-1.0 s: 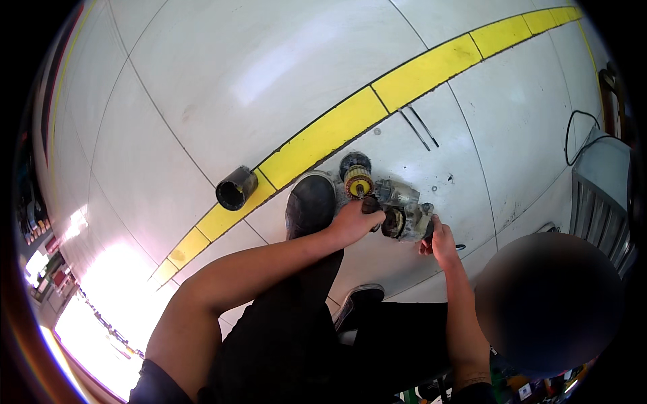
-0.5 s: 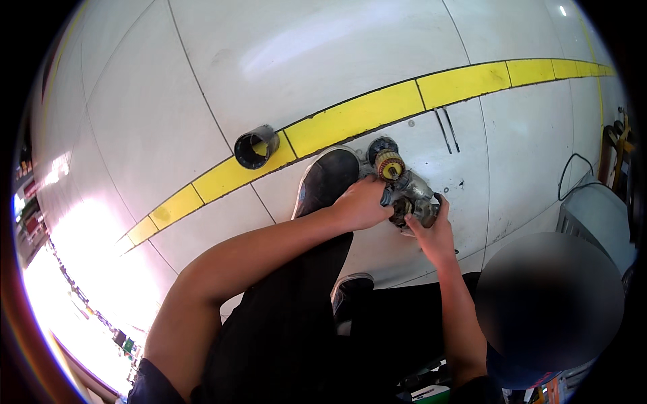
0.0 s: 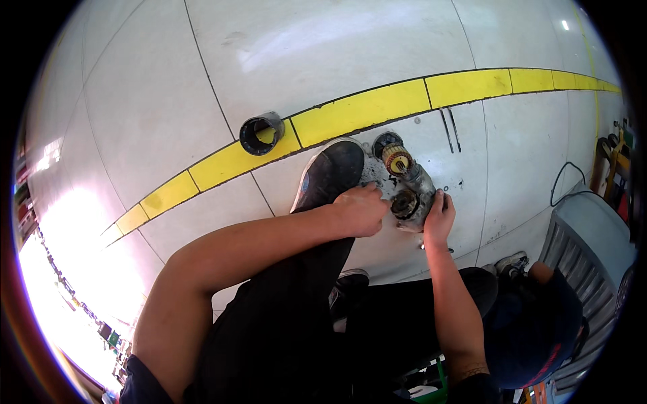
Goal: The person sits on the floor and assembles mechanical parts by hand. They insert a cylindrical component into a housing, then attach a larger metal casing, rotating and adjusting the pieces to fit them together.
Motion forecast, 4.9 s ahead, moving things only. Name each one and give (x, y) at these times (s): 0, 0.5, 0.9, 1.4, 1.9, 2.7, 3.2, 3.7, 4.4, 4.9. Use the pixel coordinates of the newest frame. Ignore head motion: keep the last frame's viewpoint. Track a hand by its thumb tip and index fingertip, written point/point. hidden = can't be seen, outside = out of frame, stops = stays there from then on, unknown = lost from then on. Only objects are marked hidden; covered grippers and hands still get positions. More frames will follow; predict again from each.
grey metal starter housing with solenoid: (416, 198) (437, 203) (458, 214) (465, 216) (464, 218) (463, 218) (462, 219) (461, 219) (449, 204) (447, 202)
round yellowish planetary gear assembly: (404, 205) (426, 216) (440, 231) (447, 235) (444, 239) (442, 240) (442, 241) (442, 240) (439, 221) (435, 219)
left hand: (372, 223)/(373, 208) (406, 237)/(402, 200) (430, 259)/(437, 202) (431, 262)/(451, 201) (433, 265)/(456, 206) (429, 264)/(457, 211) (431, 266)/(456, 214) (430, 266)/(454, 214) (427, 252)/(439, 193) (423, 242)/(437, 190)
right hand: (438, 191)/(429, 194) (460, 194)/(445, 193) (474, 208)/(463, 197) (483, 210)/(472, 198) (480, 210)/(467, 198) (475, 211)/(464, 199) (475, 212)/(464, 200) (476, 211)/(464, 200) (468, 206)/(455, 202) (462, 206)/(449, 202)

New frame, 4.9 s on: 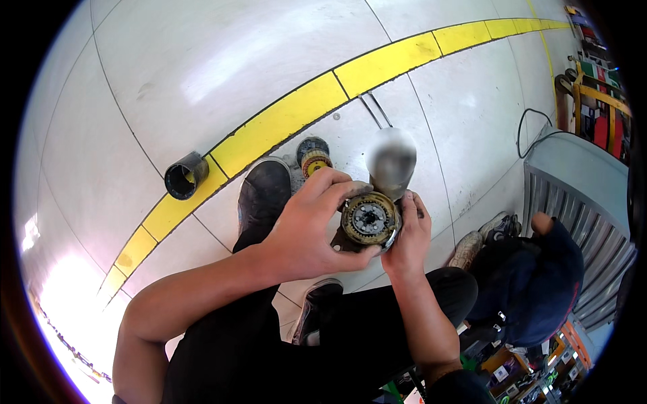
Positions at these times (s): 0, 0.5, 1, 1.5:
round yellowish planetary gear assembly: (369, 218) (357, 206) (366, 215) (370, 218)
left hand: (362, 246)/(361, 187) (361, 227)/(349, 182) (369, 247)/(341, 198) (367, 251)/(366, 187)
right hand: (407, 192)/(392, 191) (404, 191)/(392, 194) (415, 195)/(404, 194) (419, 195)/(407, 193)

